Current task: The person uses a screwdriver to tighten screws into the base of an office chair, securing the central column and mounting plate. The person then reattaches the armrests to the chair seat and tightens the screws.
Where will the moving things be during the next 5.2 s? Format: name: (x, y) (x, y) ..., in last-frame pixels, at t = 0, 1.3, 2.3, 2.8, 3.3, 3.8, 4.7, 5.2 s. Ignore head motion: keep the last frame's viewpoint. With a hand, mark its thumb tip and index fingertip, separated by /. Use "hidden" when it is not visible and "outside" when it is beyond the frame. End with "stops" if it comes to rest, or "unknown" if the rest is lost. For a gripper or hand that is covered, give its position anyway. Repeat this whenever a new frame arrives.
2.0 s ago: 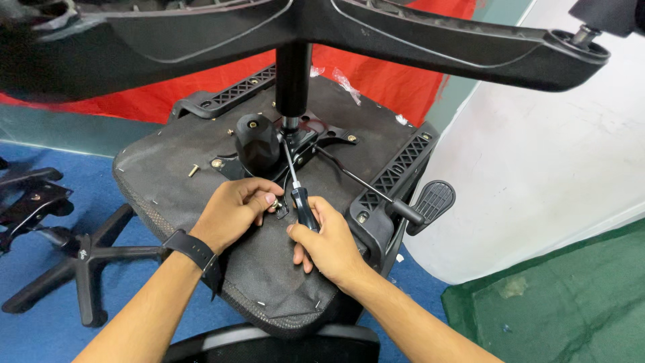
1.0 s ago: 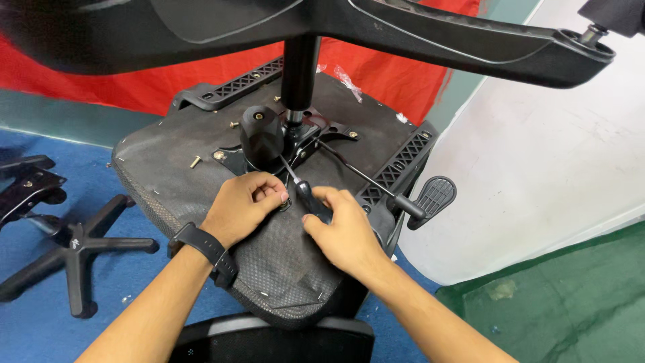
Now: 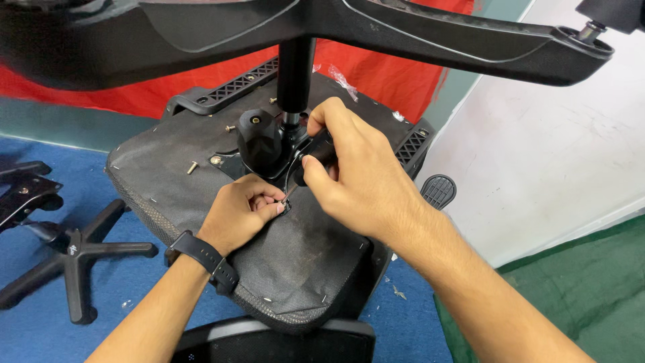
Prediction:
black-handled screwdriver: (305, 168) (279, 159) (286, 156) (283, 157) (289, 161) (283, 159) (282, 155) (285, 154)
left hand: (281, 208)/(281, 198) (283, 212)/(280, 200) (275, 210)/(276, 198) (272, 209)/(277, 196) stops
right hand: (312, 160)/(319, 131) (268, 126)/(281, 103) (274, 120)/(278, 101) (258, 131)/(280, 112) (271, 140)/(301, 124) (260, 126)/(291, 127) (276, 131)/(281, 103) (278, 119)/(281, 93)

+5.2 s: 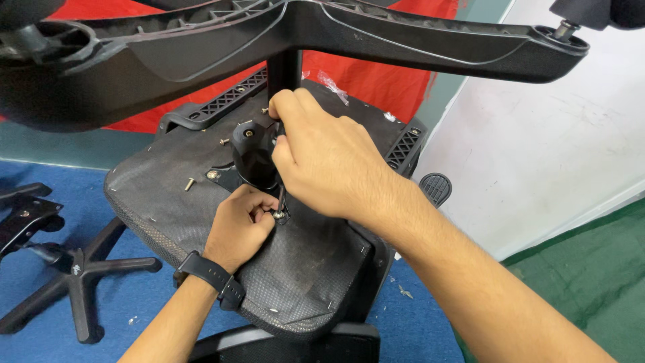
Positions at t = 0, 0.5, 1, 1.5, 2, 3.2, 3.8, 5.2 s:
right hand: (272, 135)/(273, 108) (253, 152)/(271, 121) (248, 156)/(284, 146) (252, 140)/(266, 121) (260, 135)/(264, 114) (280, 146)/(279, 123) (267, 148)/(285, 130) (266, 130)/(293, 128)

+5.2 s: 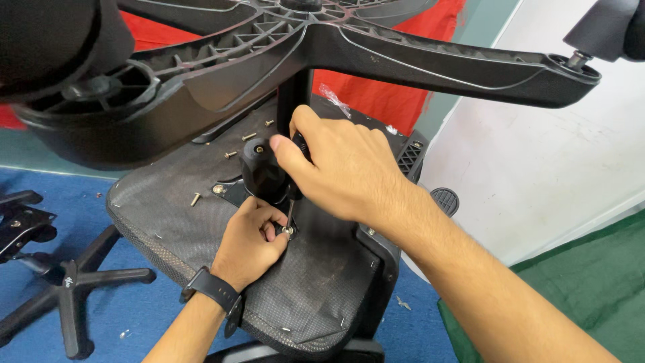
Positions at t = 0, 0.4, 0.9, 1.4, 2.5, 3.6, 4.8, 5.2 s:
black-handled screwdriver: (295, 184) (294, 183) (302, 183) (311, 185) (296, 186) (289, 190) (292, 191) (286, 190)
left hand: (286, 235)/(284, 225) (285, 235)/(284, 225) (284, 233)/(285, 222) (275, 225)/(283, 221) (275, 224)/(281, 223) (283, 236)/(282, 229) stops
right hand: (285, 146)/(309, 143) (279, 152)/(300, 142) (302, 155)/(299, 126) (296, 154)/(299, 124) (268, 174)/(294, 160) (270, 175)/(285, 148) (279, 166)/(299, 149) (272, 167)/(281, 151)

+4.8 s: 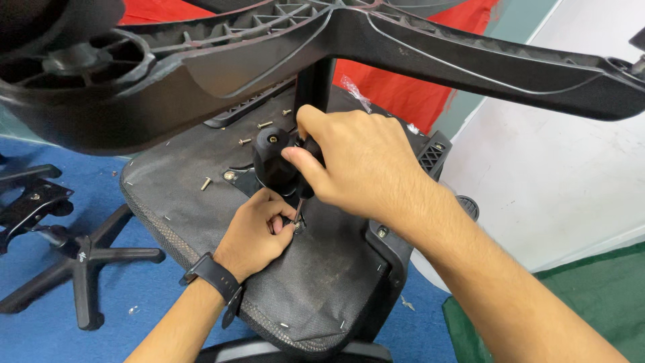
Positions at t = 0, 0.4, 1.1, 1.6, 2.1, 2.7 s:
black-handled screwdriver: (305, 182) (299, 179) (301, 178) (296, 175) (292, 175) (330, 172)
brass-colored screw: (295, 226) (296, 225) (297, 222) (297, 223) (297, 222) (304, 215)
left hand: (291, 227)/(293, 219) (292, 227)/(293, 218) (295, 226)/(292, 218) (295, 226)/(290, 220) (295, 225)/(289, 220) (305, 216)/(300, 211)
right hand: (293, 155)/(315, 138) (286, 155)/(297, 139) (286, 155)/(307, 136) (279, 158)/(290, 126) (274, 151)/(283, 120) (332, 151)/(350, 134)

